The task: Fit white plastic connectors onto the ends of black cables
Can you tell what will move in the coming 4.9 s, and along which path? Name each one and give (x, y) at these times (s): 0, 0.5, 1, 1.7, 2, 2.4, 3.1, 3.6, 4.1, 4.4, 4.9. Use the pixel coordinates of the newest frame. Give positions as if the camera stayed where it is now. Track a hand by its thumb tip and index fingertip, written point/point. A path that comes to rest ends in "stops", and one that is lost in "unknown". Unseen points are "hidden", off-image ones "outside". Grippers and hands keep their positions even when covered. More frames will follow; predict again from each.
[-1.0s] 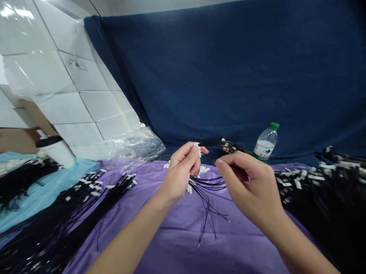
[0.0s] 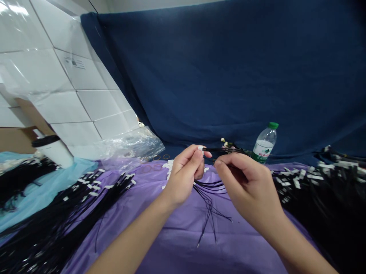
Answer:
bundle of thin black cables: (208, 185) (197, 172) (195, 169) (197, 172) (199, 171) (188, 166) (199, 172) (197, 170) (195, 171) (196, 169) (203, 182)
white plastic connector: (201, 148) (183, 144) (183, 146) (191, 148) (186, 145) (175, 140) (187, 145) (185, 143) (185, 144) (183, 143) (195, 149)
left hand: (202, 149)/(210, 158) (183, 139)/(190, 146) (182, 141)/(189, 147) (191, 143)/(197, 152) (187, 140)/(193, 148) (176, 135)/(182, 142) (187, 141)/(193, 149) (185, 138)/(191, 146) (185, 139)/(191, 148) (185, 139)/(191, 147) (195, 143)/(203, 152)
right hand: (220, 166)/(216, 173) (217, 172)/(211, 167) (200, 182)/(194, 184) (199, 182)/(201, 186) (222, 163)/(211, 162) (263, 163)/(258, 160) (239, 151)/(235, 166) (204, 187)/(209, 189) (222, 166)/(217, 168) (294, 127)/(268, 130) (223, 163)/(218, 178)

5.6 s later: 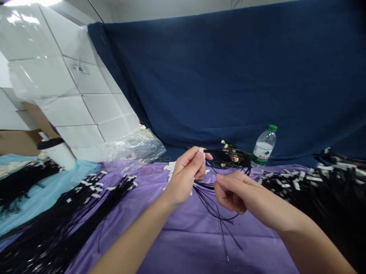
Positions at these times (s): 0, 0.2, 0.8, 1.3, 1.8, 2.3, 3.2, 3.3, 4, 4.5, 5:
bundle of thin black cables: (207, 187) (207, 188) (205, 187) (204, 177) (206, 177) (210, 188) (210, 188) (210, 188) (213, 189) (209, 179) (196, 158)
white plastic connector: (202, 152) (204, 154) (202, 153) (192, 150) (192, 151) (201, 155) (203, 154) (203, 154) (206, 155) (196, 153) (180, 148)
left hand: (202, 151)/(211, 159) (205, 153)/(213, 162) (203, 150)/(210, 160) (192, 147)/(197, 155) (192, 146)/(198, 154) (202, 151)/(208, 160) (204, 150)/(213, 159) (204, 150)/(213, 159) (207, 153)/(215, 161) (196, 147)/(202, 154) (180, 144)/(185, 146)
right hand: (215, 175)/(233, 210) (214, 175)/(234, 209) (215, 175)/(216, 200) (330, 140)/(318, 139) (257, 152)/(253, 142) (223, 167)/(218, 168) (223, 167)/(219, 167) (223, 166)/(219, 167) (220, 166)/(218, 171) (232, 158)/(234, 149) (201, 184)/(199, 190)

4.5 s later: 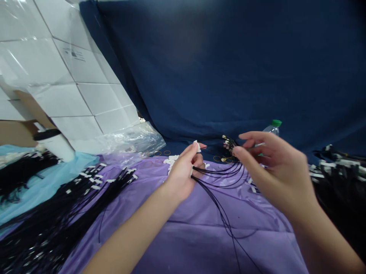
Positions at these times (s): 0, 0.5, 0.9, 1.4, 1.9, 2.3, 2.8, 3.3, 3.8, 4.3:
bundle of thin black cables: (212, 174) (198, 151) (195, 151) (196, 155) (192, 150) (195, 152) (200, 154) (204, 161) (210, 174) (218, 184)
white plastic connector: (197, 146) (181, 141) (181, 138) (178, 136) (176, 138) (180, 139) (183, 141) (181, 142) (193, 143) (207, 152)
left hand: (198, 140)/(204, 147) (181, 137)/(186, 139) (181, 137)/(186, 138) (177, 134)/(184, 137) (175, 136)/(180, 139) (179, 137)/(184, 139) (182, 139)/(188, 142) (181, 137)/(186, 143) (192, 140)/(199, 146) (206, 147)/(213, 157)
right hand: (237, 152)/(239, 143) (203, 179)/(201, 184) (198, 180)/(200, 185) (199, 200)/(191, 193) (198, 190)/(200, 195) (199, 182)/(199, 194) (210, 169)/(210, 168) (258, 134)/(263, 134) (246, 150)/(230, 162) (223, 156)/(224, 163)

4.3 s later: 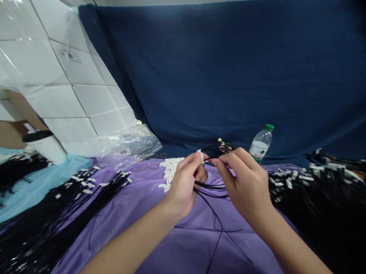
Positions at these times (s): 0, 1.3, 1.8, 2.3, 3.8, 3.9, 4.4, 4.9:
bundle of thin black cables: (212, 188) (215, 193) (214, 192) (202, 173) (201, 172) (202, 174) (205, 180) (205, 180)
white plastic connector: (201, 156) (205, 157) (205, 156) (185, 147) (183, 147) (187, 148) (192, 149) (193, 149)
left hand: (201, 151)/(208, 161) (207, 157)/(207, 174) (206, 153)/(210, 165) (186, 141)/(190, 149) (184, 143)/(189, 149) (187, 144)/(193, 151) (192, 146)/(199, 153) (195, 146)/(201, 153)
right hand: (217, 160)/(218, 167) (217, 161)/(220, 179) (215, 162)/(216, 171) (223, 162)/(223, 152) (266, 136)/(266, 131) (264, 138)/(273, 130) (219, 164)/(217, 166) (219, 167)/(216, 169)

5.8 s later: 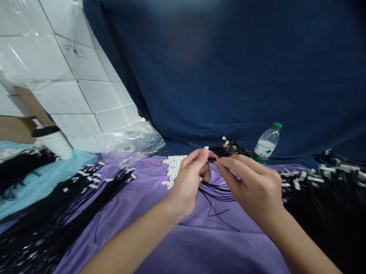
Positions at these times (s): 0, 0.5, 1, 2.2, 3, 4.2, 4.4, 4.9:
bundle of thin black cables: (215, 189) (196, 149) (193, 146) (202, 155) (197, 156) (211, 180) stops
white plastic connector: (206, 151) (169, 131) (168, 131) (180, 135) (178, 139) (201, 148) (202, 148) (204, 149)
left hand: (208, 148)/(216, 157) (168, 128)/(174, 133) (168, 129)/(173, 131) (179, 134)/(185, 138) (178, 134)/(183, 140) (202, 144)/(210, 153) (203, 144)/(211, 153) (205, 146)/(214, 155)
right hand: (223, 165)/(218, 167) (214, 179)/(209, 183) (205, 181)/(205, 190) (212, 170)/(209, 171) (315, 135)/(286, 136) (219, 170)/(217, 181) (220, 169)/(219, 185) (220, 168)/(220, 186)

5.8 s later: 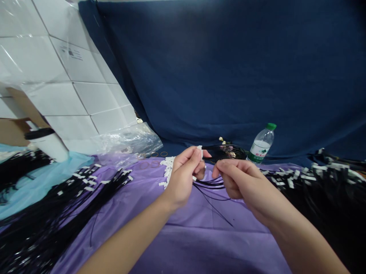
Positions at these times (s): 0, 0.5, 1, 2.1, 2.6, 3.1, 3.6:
bundle of thin black cables: (210, 183) (209, 182) (208, 185) (180, 143) (186, 150) (193, 155) (205, 180)
white plastic connector: (200, 151) (200, 149) (203, 152) (149, 134) (153, 134) (159, 136) (192, 147)
left hand: (201, 148)/(209, 157) (201, 148)/(210, 158) (203, 150)/(212, 161) (147, 126)/(155, 132) (151, 129)/(161, 135) (158, 131)/(167, 136) (192, 145)/(200, 152)
right hand: (217, 162)/(215, 180) (213, 168)/(209, 184) (215, 169)/(213, 186) (192, 170)/(184, 176) (192, 170)/(179, 186) (256, 143)/(255, 142) (215, 161)/(210, 174)

